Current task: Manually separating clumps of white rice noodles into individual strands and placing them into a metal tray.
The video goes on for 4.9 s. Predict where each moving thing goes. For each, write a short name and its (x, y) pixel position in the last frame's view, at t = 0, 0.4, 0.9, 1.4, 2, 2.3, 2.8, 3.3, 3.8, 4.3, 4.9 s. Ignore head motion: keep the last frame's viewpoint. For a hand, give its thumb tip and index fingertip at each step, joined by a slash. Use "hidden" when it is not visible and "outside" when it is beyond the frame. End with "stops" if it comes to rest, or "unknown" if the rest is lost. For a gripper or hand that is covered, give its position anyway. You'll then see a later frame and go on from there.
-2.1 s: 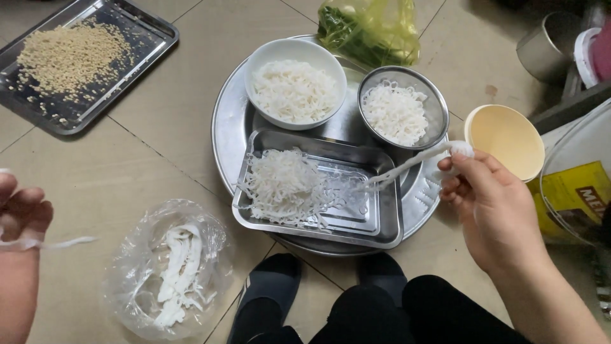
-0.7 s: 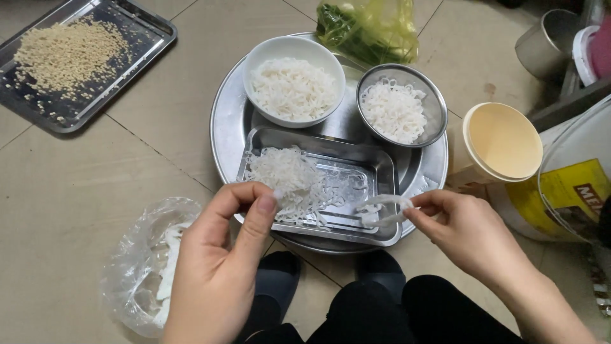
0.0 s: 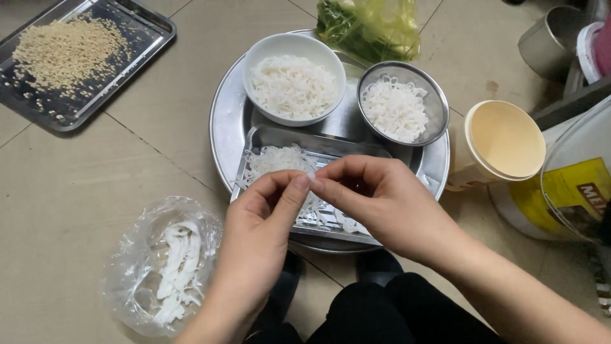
thin white rice noodle strip: (311, 182) (317, 193) (319, 172) (286, 164) (322, 181) (334, 193) (328, 205) (319, 173) (285, 165) (366, 166) (317, 146)
left hand: (305, 181)/(311, 181) (310, 192)/(312, 196) (248, 174)/(263, 176) (107, 162)/(114, 165) (286, 189)/(268, 183) (340, 207)/(297, 194) (335, 209)/(307, 189) (242, 180)/(222, 171) (116, 182)/(98, 180) (206, 177)/(203, 163) (266, 154)/(291, 132)
right hand: (314, 183)/(313, 192) (320, 190)/(326, 199) (365, 168)/(367, 170) (413, 154)/(414, 154) (377, 165)/(377, 170) (362, 188)/(363, 193) (356, 196)/(358, 207) (393, 167)/(384, 174) (445, 146)/(447, 150) (406, 136)/(405, 138) (324, 135)/(344, 133)

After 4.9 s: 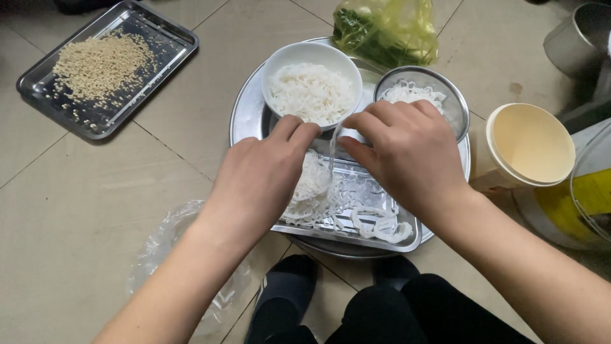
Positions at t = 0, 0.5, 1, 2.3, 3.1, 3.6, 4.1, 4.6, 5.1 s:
thick white rice noodle strip: (381, 226) (381, 226) (377, 228) (367, 178) (202, 76) (227, 110) (353, 182) (325, 143) (173, 91)
thin white rice noodle strip: (333, 148) (357, 158) hidden hidden hidden hidden hidden hidden hidden
left hand: (284, 157)/(308, 135) (314, 194)/(314, 176) (343, 248)/(338, 233) (369, 173)/(379, 182) (67, 23)/(110, 11) (202, 91)/(236, 90) (354, 185)/(369, 180) (299, 131)/(315, 121) (81, 23)/outside
right hand: (340, 138)/(360, 135) (362, 161)/(367, 157) (369, 206)/(381, 215) (411, 189)/(408, 195) (407, 212)/(415, 214) (399, 204)/(397, 205) (364, 186)/(360, 198) (385, 193)/(387, 204) (409, 214)/(411, 217)

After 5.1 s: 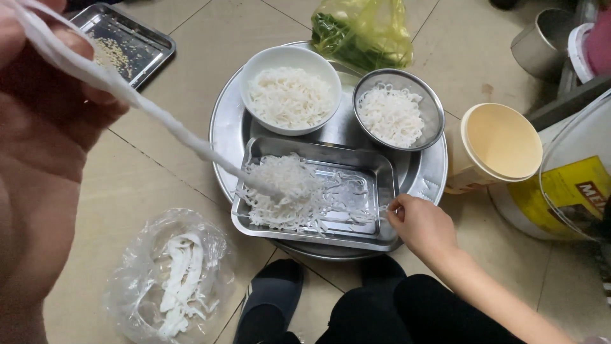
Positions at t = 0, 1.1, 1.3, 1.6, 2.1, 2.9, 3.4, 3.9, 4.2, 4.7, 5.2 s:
thick white rice noodle strip: (134, 98) (341, 200) (341, 204) (292, 159) (157, 95) (330, 180) (350, 186) (328, 193) (269, 130) (188, 108) (84, 81)
left hand: (33, 28)/(74, 3) (344, 208)/(348, 216) (325, 216)/(338, 212) (281, 156)/(295, 147) (0, 46)/(33, 17) (330, 187)/(331, 162) (350, 204)/(350, 179) (330, 176)/(335, 158) (234, 99)/(232, 75) unknown
right hand: (390, 214)/(392, 216) (351, 205)/(351, 211) (367, 194)/(367, 200) (383, 208)/(384, 209) (403, 218)/(406, 223) (362, 190)/(354, 189) (357, 198)/(354, 201) (369, 195)/(368, 200) (385, 213)/(387, 217) (399, 218)/(404, 220) (375, 210)/(376, 220)

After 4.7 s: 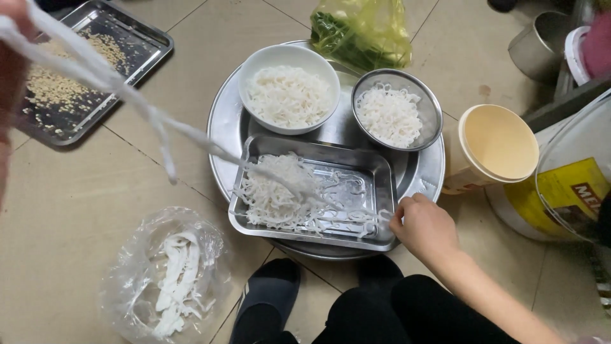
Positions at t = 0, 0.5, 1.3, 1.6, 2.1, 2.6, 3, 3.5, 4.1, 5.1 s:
thick white rice noodle strip: (186, 110) (79, 82) (365, 199) (360, 205) (306, 170) (93, 56) (151, 79) (309, 145) hidden (357, 189)
right hand: (397, 219)/(403, 222) (374, 211)/(374, 221) (389, 199)/(388, 205) (385, 204)/(385, 209) (388, 199)/(385, 204) (408, 216)/(411, 223) (395, 213)/(392, 208) (371, 191)/(366, 179) (384, 188)/(381, 183) (361, 199)/(359, 209)

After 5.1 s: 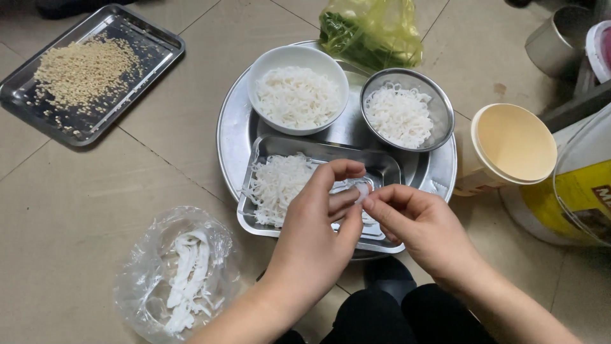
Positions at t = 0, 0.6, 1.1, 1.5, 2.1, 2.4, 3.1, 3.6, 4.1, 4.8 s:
thick white rice noodle strip: (362, 192) (338, 180) (287, 112) (337, 181) (359, 191) (355, 193) (274, 93) (334, 159) (351, 192) (353, 195)
left hand: (359, 205)/(360, 171) (338, 173)/(321, 141) (283, 106)/(254, 53) (336, 173)/(330, 141) (350, 200)/(357, 171) (342, 194)/(347, 164) (261, 97)/(238, 34) (333, 164)/(329, 123) (342, 199)/(349, 171) (350, 209)/(354, 175)
right hand: (367, 201)/(364, 212) (376, 201)/(380, 212) (386, 231)/(394, 233) (370, 201)/(367, 198) (364, 199)/(368, 214) (379, 194)/(382, 203) (397, 228)/(401, 231) (378, 227)/(376, 221) (370, 202)/(358, 199) (364, 211)/(367, 217)

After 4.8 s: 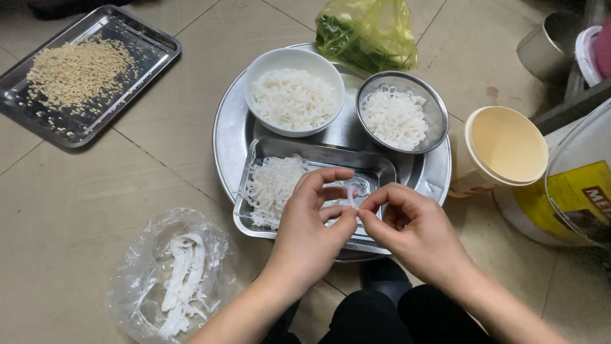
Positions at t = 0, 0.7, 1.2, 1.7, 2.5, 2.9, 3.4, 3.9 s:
thick white rice noodle strip: (351, 198) (341, 207) (317, 187) (311, 185) (334, 185) hidden hidden hidden
clump of stuck rice noodles: (184, 281) (184, 281) (184, 281) (184, 281) (184, 281) (184, 281) (184, 281) (158, 287)
left hand: (349, 211)/(352, 178) (311, 220)/(313, 172) (205, 181)/(201, 138) (161, 166)/(151, 123) (256, 164)/(271, 118) (257, 162)/(280, 122) (179, 269)/(186, 258) (185, 307)/(187, 279)
right hand: (362, 213)/(365, 219) (387, 199)/(387, 197) (440, 191)/(437, 192) (467, 186)/(462, 188) (430, 166)/(430, 159) (413, 143)/(414, 134) (332, 222)/(328, 218) (322, 233)/(318, 228)

